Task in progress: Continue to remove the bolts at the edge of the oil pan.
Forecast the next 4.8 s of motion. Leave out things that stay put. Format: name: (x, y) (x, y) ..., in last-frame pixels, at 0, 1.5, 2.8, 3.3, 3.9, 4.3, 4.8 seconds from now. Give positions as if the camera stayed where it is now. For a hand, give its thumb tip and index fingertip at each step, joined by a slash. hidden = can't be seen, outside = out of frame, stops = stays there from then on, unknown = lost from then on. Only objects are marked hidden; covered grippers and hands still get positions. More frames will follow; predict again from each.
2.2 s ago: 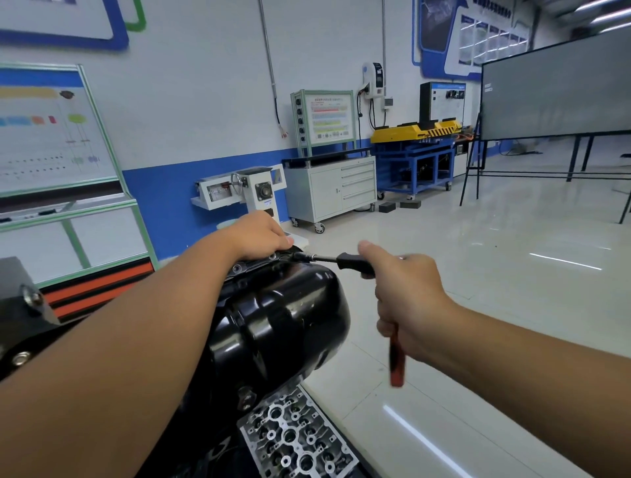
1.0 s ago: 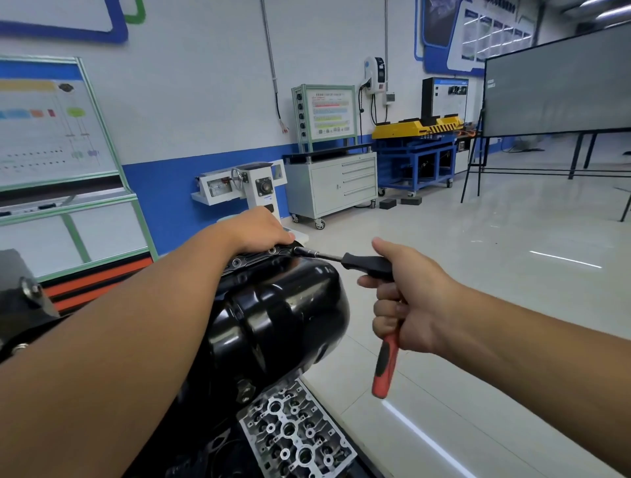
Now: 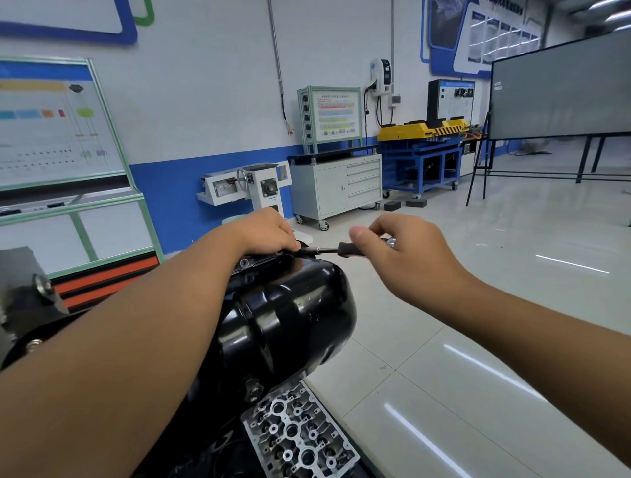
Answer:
red-handled ratchet wrench: (390, 242) hidden (416, 315) (410, 255) (428, 313) (424, 326) (430, 319)
left hand: (297, 246)/(298, 252) (300, 248)/(315, 251) (344, 256)/(345, 257) (340, 252)/(341, 260) (340, 250)/(342, 256) stops
right hand: (351, 224)/(364, 246) (348, 254)/(359, 236) (360, 249)/(380, 236) (415, 266)/(410, 239) (392, 271)/(408, 260) (385, 270)/(391, 253) (409, 252)/(396, 237)

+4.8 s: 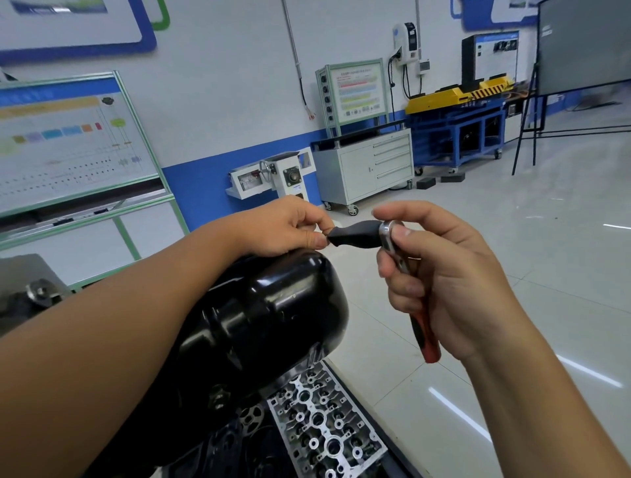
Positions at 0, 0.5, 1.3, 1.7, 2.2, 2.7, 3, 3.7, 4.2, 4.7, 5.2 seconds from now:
red-handled ratchet wrench: (419, 315) (460, 344) (425, 344) (407, 235) (402, 245) (410, 252) (403, 332) (405, 313) (390, 318) (404, 265) (404, 252)
black-handled socket driver: (338, 236) (341, 240) (341, 248) (346, 241) (349, 250) (351, 250) (356, 252) (375, 244) (361, 249) (349, 244) (353, 242)
left hand: (330, 241)/(335, 243) (325, 242)/(335, 243) (291, 219)/(264, 238) (299, 224)/(266, 241) (298, 214)/(278, 238) (296, 222)/(279, 238) (294, 235)/(301, 239) (299, 239)/(309, 238) (295, 239)/(304, 238) stops
right hand: (392, 235)/(375, 218) (423, 212)/(423, 254) (359, 218)/(367, 248) (359, 243)/(384, 229) (355, 250)/(383, 243) (358, 254)/(379, 243) (374, 234)/(382, 251) (407, 228)/(409, 233) (390, 235)/(394, 245) (364, 245)/(364, 241) (371, 225)/(374, 235)

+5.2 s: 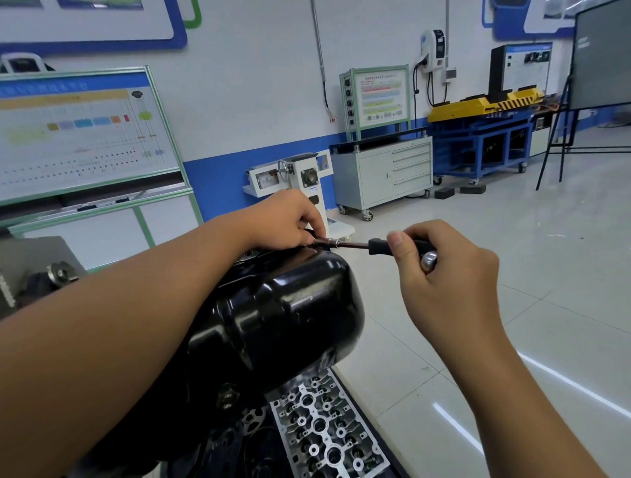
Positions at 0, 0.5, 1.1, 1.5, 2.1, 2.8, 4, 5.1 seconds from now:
red-handled ratchet wrench: (429, 261) (412, 270) (447, 366) (428, 349) (413, 375) (405, 338) (398, 340) (397, 346)
black-handled socket driver: (376, 246) (363, 244) (366, 247) (368, 247) (365, 263) (387, 246) (378, 248) (368, 248)
right hand: (396, 230)/(398, 241) (371, 241)/(369, 230) (381, 233)/(393, 234) (381, 247)/(385, 237) (359, 264)/(372, 256) (407, 234)/(420, 235) (395, 236)/(411, 236) (377, 242)/(394, 243)

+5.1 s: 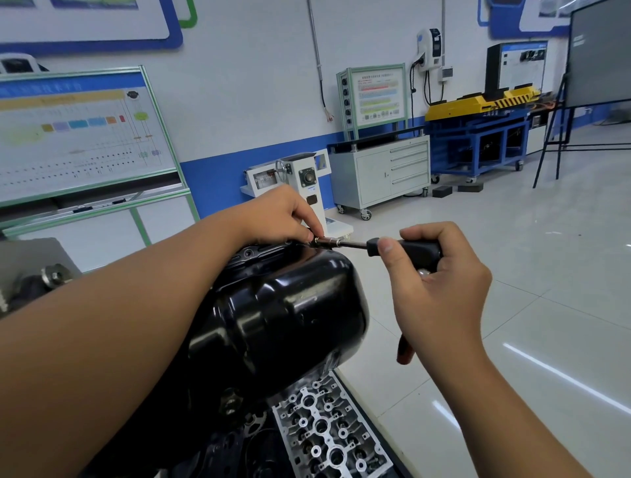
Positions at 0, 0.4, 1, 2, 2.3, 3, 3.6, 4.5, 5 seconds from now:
right hand: (382, 241)/(401, 241) (392, 220)/(396, 235) (384, 231)/(380, 217) (377, 239)/(377, 224) (376, 241)/(377, 217) (384, 229)/(381, 213) (389, 249)/(372, 231) (381, 258)/(368, 238) (387, 242)/(378, 217)

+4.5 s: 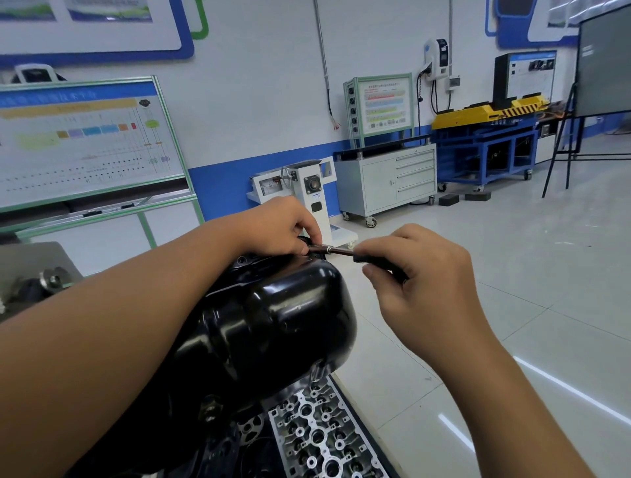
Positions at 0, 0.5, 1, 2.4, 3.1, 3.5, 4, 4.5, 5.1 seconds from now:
red-handled ratchet wrench: hidden hidden (428, 363) (456, 341) (447, 328) (411, 320) (231, 420) outside outside
black-handled socket driver: (361, 256) (365, 255) (363, 254) (401, 248) (424, 235) (401, 226) (217, 270) outside outside
small metal bolt: hidden hidden hidden (313, 247) (298, 214) (287, 191) hidden hidden hidden
left hand: (307, 249)/(321, 248) (307, 249)/(322, 247) (307, 248)/(322, 248) (311, 249)/(326, 251) (324, 227)/(323, 229) (296, 192)/(288, 198) (129, 241)/(138, 238) (30, 326)/(12, 334) (23, 340)/(17, 344)
right hand: (369, 268)/(356, 248) (374, 252)/(365, 227) (363, 255)/(363, 224) (423, 264)/(416, 269) (430, 247)/(443, 242) (423, 214)/(441, 220) (240, 243)/(265, 253) outside outside

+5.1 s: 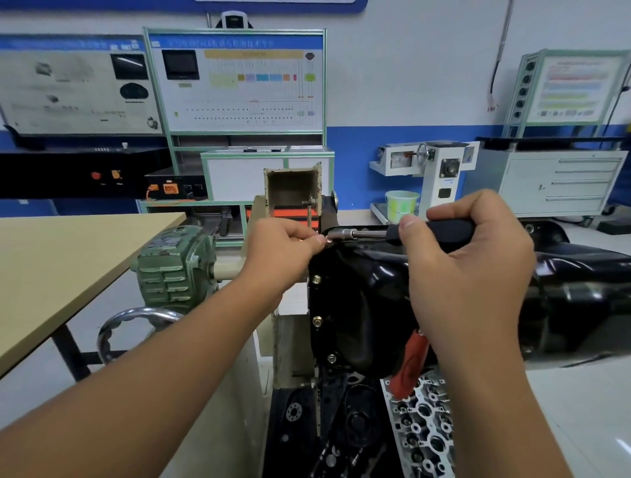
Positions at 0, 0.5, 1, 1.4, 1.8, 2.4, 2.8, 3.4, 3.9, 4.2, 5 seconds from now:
red-handled ratchet wrench: (416, 352) (430, 340) (446, 328) (460, 316) (445, 253) (523, 234) (567, 421) outside (512, 464) (395, 318) (513, 422)
black-handled socket driver: (393, 235) (363, 249) (339, 242) (321, 237) (366, 264) (374, 266) (374, 269) (367, 269) (365, 266) (360, 261) (371, 265)
left hand: (320, 239)/(322, 240) (321, 237)/(324, 241) (356, 279)/(358, 275) (344, 232)/(341, 234) (357, 273)/(372, 248) (358, 272)/(376, 246) (358, 274)/(377, 247) (359, 275)/(372, 252) (359, 282)/(372, 252) (360, 271)/(368, 246) (359, 272)/(374, 249)
right hand: (404, 209)/(428, 224) (369, 249)/(378, 249) (355, 288)/(331, 277) (422, 235)/(421, 162) (470, 199)/(473, 181) (445, 218)/(457, 212) (476, 269)/(462, 336) (425, 326)/(434, 318) (408, 316)/(445, 306) (400, 324)/(416, 285) (419, 306)/(462, 294)

